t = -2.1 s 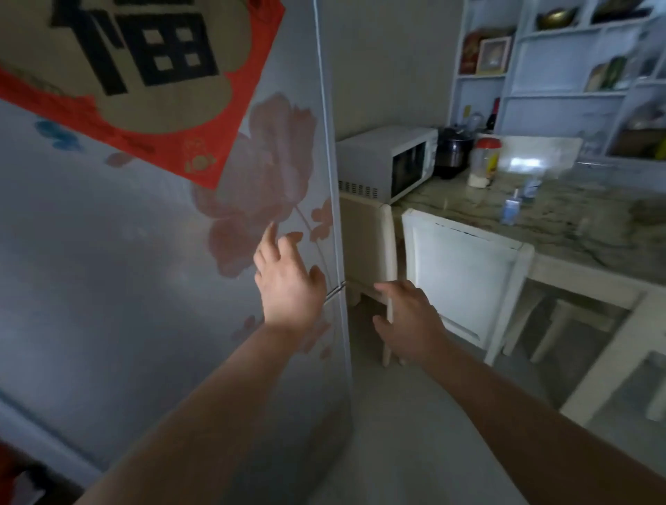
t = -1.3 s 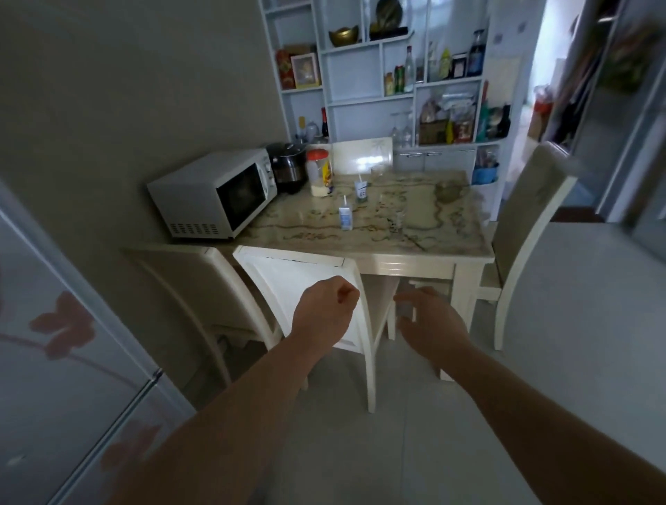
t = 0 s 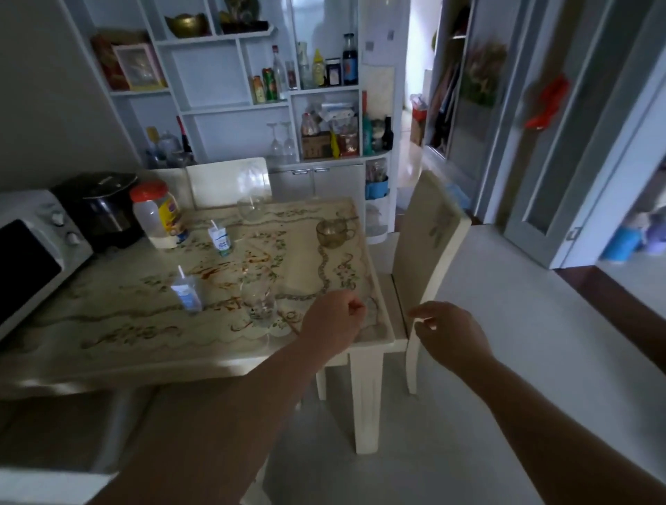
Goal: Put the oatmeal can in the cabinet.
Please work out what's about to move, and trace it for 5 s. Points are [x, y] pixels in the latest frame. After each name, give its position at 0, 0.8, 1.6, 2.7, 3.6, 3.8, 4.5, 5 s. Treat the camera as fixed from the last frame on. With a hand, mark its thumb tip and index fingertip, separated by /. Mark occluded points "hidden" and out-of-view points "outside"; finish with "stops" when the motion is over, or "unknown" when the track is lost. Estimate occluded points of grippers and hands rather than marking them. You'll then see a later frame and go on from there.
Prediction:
left hand: [363, 305]/[364, 309] [491, 181]/[487, 187] [428, 145]/[428, 149] [390, 150]/[390, 152] [307, 157]/[307, 160] [286, 157]/[287, 159] [244, 157]/[244, 158] [179, 173]/[166, 179]
right hand: [417, 321]/[405, 312] [527, 217]/[516, 213] [465, 157]/[456, 156] [410, 143]/[403, 147] [321, 152]/[319, 155] [300, 152]/[297, 155] [254, 150]/[251, 153] [217, 166]/[216, 169]

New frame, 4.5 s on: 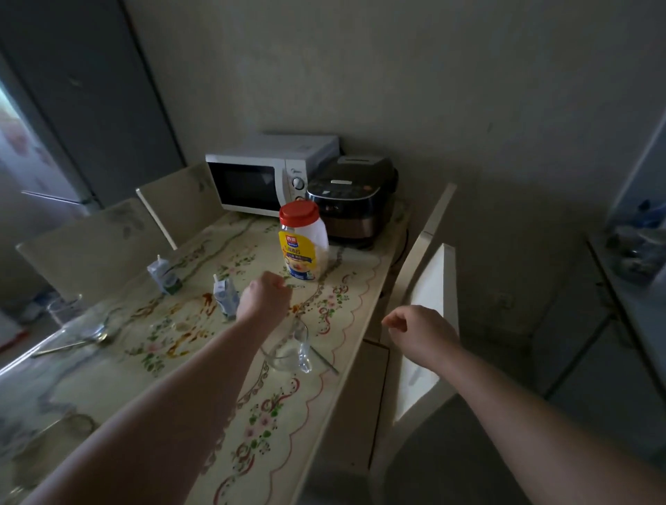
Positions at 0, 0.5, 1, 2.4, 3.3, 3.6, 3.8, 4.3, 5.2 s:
oatmeal jar with red lid: [303, 241] [306, 239] [307, 242] [448, 200] outside outside outside outside outside
left hand: [281, 286]/[286, 288] [302, 222]/[280, 213] [317, 219]/[285, 206] [480, 161]/[440, 132] outside outside outside outside outside
right hand: [389, 324]/[381, 319] [376, 271]/[366, 272] [372, 269]/[363, 269] [492, 252]/[486, 236] outside outside outside outside outside

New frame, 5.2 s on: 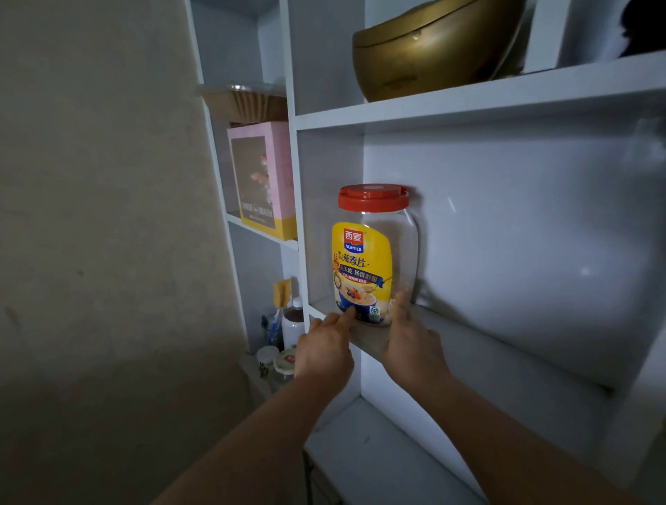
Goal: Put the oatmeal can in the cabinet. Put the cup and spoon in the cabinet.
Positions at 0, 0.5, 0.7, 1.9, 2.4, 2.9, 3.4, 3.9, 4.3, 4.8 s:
left hand: [340, 337]/[349, 299] [343, 339]/[350, 307] [333, 347]/[339, 318] unknown
right hand: [390, 335]/[407, 284] [386, 327]/[410, 281] [391, 338]/[391, 290] unknown

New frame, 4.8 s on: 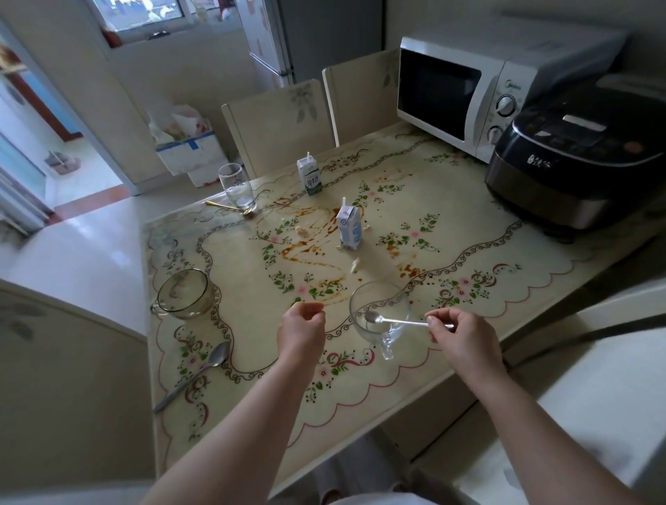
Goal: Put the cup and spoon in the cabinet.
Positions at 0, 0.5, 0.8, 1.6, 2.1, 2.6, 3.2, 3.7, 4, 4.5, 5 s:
small thin silver spoon: [402, 322] [393, 325] [384, 327] [392, 327] stops
large silver spoon: [197, 373] [197, 373] [197, 373] [197, 373] [197, 369] [195, 372] [137, 306] [159, 306] [174, 308] stops
left hand: [319, 310]/[321, 301] [314, 310]/[316, 300] [294, 316]/[296, 308] [177, 381]/[171, 382] [180, 383]/[173, 385] [169, 388]/[170, 393] [115, 328]/[119, 332] [137, 307]/[140, 312] [150, 302]/[156, 305] [123, 294]/[143, 303] [153, 304]/[164, 307]
right hand: [430, 317]/[427, 318] [405, 320]/[407, 319] [392, 308]/[394, 308] [255, 384]/[255, 374] [261, 401]/[260, 378] [262, 402]/[259, 372] [255, 385]/[255, 381] [251, 377]/[245, 370] [244, 382]/[244, 379] [238, 384]/[243, 370] [235, 385]/[245, 364]

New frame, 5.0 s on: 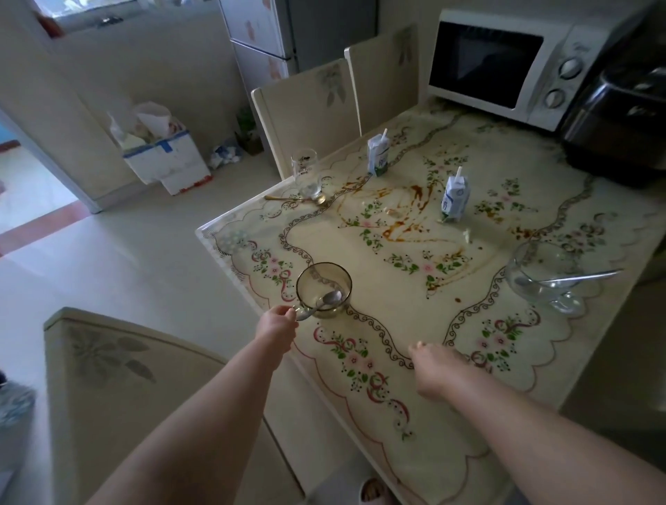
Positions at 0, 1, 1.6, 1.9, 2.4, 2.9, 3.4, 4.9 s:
clear glass cup: [544, 275] [544, 275] [544, 275] [544, 270] [551, 277] [562, 306] [603, 385] outside
amber glass cup: [324, 291] [378, 277] [489, 265] [505, 266] [510, 273] [493, 290] [509, 341] outside
small thin silver spoon: [569, 279] [569, 279] [569, 279] [568, 278] [572, 288] [584, 320] [609, 406] outside
large silver spoon: [318, 305] [379, 290] [492, 280] [511, 278] [515, 287] [497, 307] [508, 359] outside
left hand: [291, 307]/[299, 309] [367, 303]/[375, 311] [467, 291]/[480, 298] [485, 293]/[493, 297] [484, 303]/[498, 307] [464, 316]/[479, 324] [475, 358]/[487, 372] outside
right hand: [431, 370]/[415, 350] [478, 354]/[458, 328] [595, 325]/[604, 301] [577, 299]/[570, 302] [562, 300]/[553, 320] [571, 335]/[563, 347] [609, 424]/[589, 436] outside

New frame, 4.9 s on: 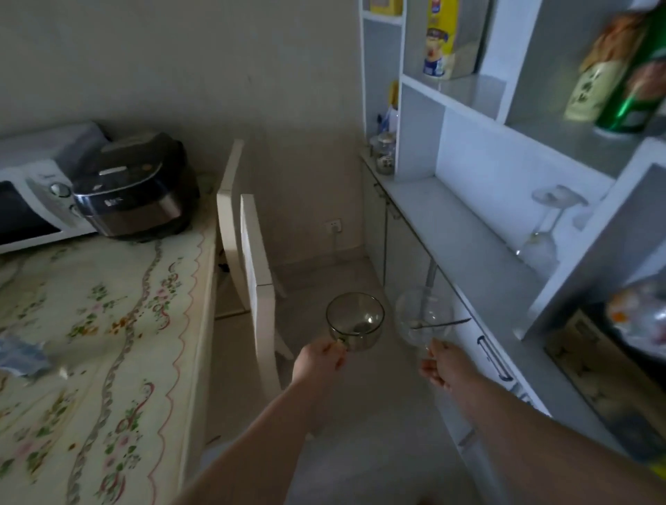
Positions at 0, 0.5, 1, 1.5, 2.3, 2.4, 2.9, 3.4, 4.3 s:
clear glass cup: [425, 318] [465, 261] [476, 227] stops
amber glass cup: [355, 320] [392, 257] [412, 208] [424, 202] [442, 207] [442, 207] [447, 207] stops
small thin silver spoon: [440, 324] [480, 269] [485, 234] stops
large silver spoon: [354, 331] [394, 261] [412, 208] [422, 200] [436, 205] [437, 205] [445, 206] [448, 206] hidden
left hand: [346, 342]/[347, 358] [381, 276]/[387, 288] [398, 216]/[399, 226] [411, 208]/[412, 213] [428, 208]/[426, 216] [429, 209]/[426, 217] [432, 216]/[431, 222] [427, 217]/[424, 217] [347, 216]/[353, 209]
right hand: [433, 344]/[426, 354] [470, 279]/[462, 290] [477, 238]/[467, 245] [476, 240]/[469, 242] [473, 241]/[468, 242] [474, 243]/[472, 242] [471, 240]/[469, 243] [465, 233]/[458, 236] [392, 230]/[389, 235]

